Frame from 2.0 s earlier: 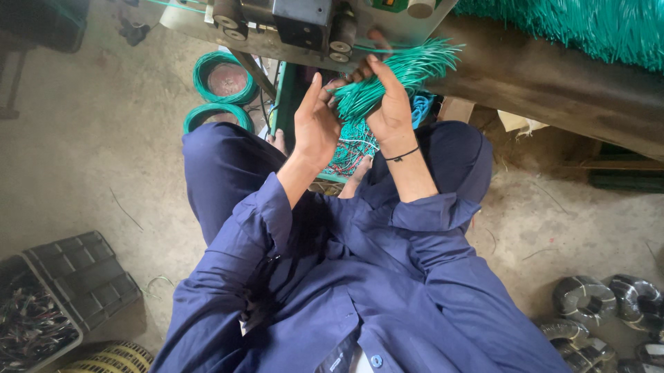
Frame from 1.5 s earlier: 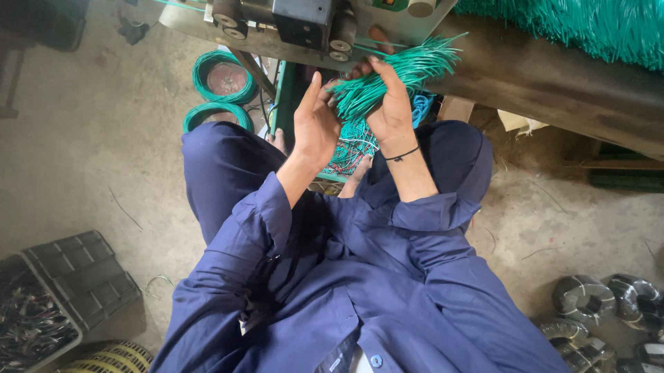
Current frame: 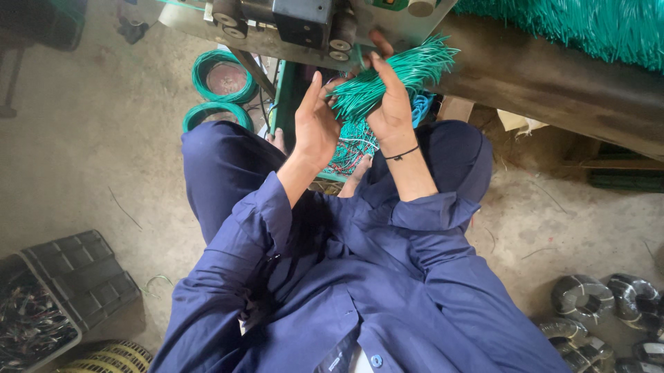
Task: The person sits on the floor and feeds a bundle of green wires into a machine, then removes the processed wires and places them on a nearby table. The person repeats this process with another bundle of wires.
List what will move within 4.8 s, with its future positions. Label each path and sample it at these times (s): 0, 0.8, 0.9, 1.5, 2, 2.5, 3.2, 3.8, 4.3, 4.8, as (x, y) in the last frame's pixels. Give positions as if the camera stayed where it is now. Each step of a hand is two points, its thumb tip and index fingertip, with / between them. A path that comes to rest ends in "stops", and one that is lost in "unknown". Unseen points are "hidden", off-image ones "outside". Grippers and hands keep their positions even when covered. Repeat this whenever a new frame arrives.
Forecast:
single green wire: hidden hidden hidden hidden hidden hidden hidden hidden (330, 113) (283, 164)
left hand: (314, 76)/(346, 81) (314, 76)/(346, 83) (315, 76)/(346, 82) (315, 76)/(348, 83) (316, 77)/(348, 85) (312, 77)/(345, 77) (300, 84)/(336, 70) (339, 122)/(351, 126) (303, 130)/(303, 124) (240, 220)/(241, 206)

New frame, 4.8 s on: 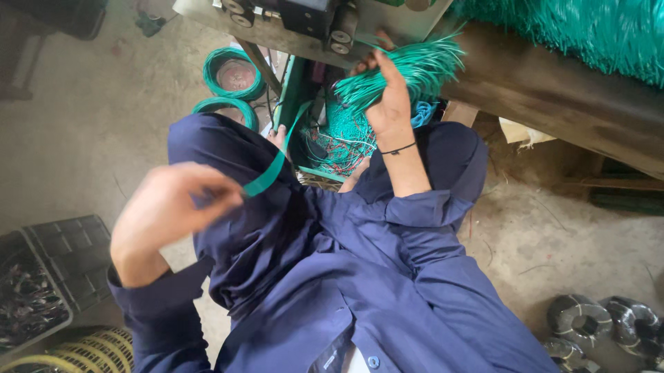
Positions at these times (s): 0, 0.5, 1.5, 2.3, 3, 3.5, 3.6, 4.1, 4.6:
single green wire: (283, 151) (423, 135) hidden hidden hidden hidden hidden hidden hidden
left hand: (237, 202)/(240, 190) (362, 101)/(361, 96) (336, 149)/(322, 131) (276, 182)/(267, 160) (297, 164)/(280, 151) (311, 165)/(291, 152) (310, 166)/(292, 149) (307, 181)/(290, 169) (300, 170)/(288, 153)
right hand: (381, 50)/(378, 45) (384, 52)/(380, 45) (392, 55)/(388, 48) (392, 52)/(390, 36) (392, 52)/(389, 43) (403, 45)/(401, 31) (402, 43)/(400, 31) (402, 40)/(402, 23) (397, 50)/(391, 44)

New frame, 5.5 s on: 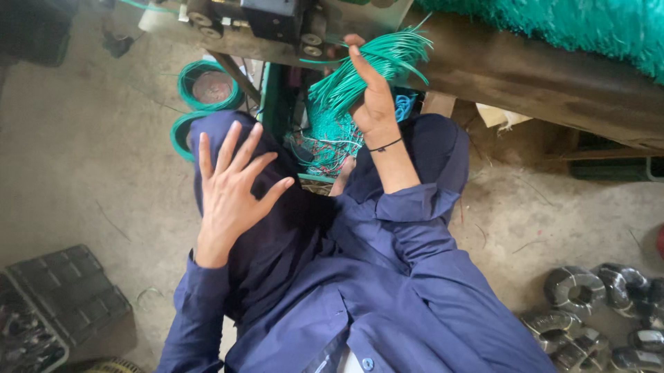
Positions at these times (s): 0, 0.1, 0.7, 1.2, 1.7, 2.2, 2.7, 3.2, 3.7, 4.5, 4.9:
bundle of cut green wires: (368, 69) (368, 69) (371, 67) (377, 64) (376, 64) (376, 65) (377, 62) (378, 60) (380, 60) (379, 68) (376, 66)
left hand: (290, 181)/(272, 157) (289, 176)/(269, 149) (280, 164)/(264, 155) (285, 198)/(268, 157) (285, 197)/(269, 160) (277, 191)/(261, 157) (258, 176)/(228, 146) (266, 179)/(234, 143) (280, 186)/(242, 139) (245, 217)/(249, 220) (174, 214)/(210, 209)
right hand: (355, 55)/(351, 38) (355, 54)/(349, 44) (361, 46)/(359, 28) (369, 43)/(368, 27) (367, 45)/(364, 29) (368, 44)/(363, 30) (370, 39)/(364, 25) (371, 41)/(368, 25) (376, 44)/(372, 28) (370, 42)/(366, 40) (367, 41)/(357, 37)

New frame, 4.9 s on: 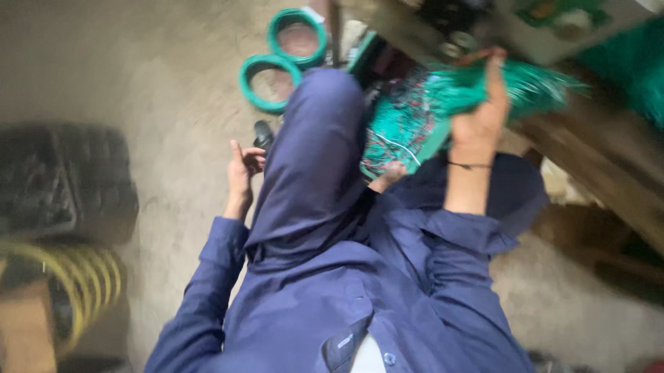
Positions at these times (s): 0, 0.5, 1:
left hand: (232, 142)/(263, 152) (336, 39)/(337, 56) (379, 86)/(356, 92)
right hand: (499, 62)/(489, 54) (484, 71)/(479, 60) (488, 69)/(475, 63)

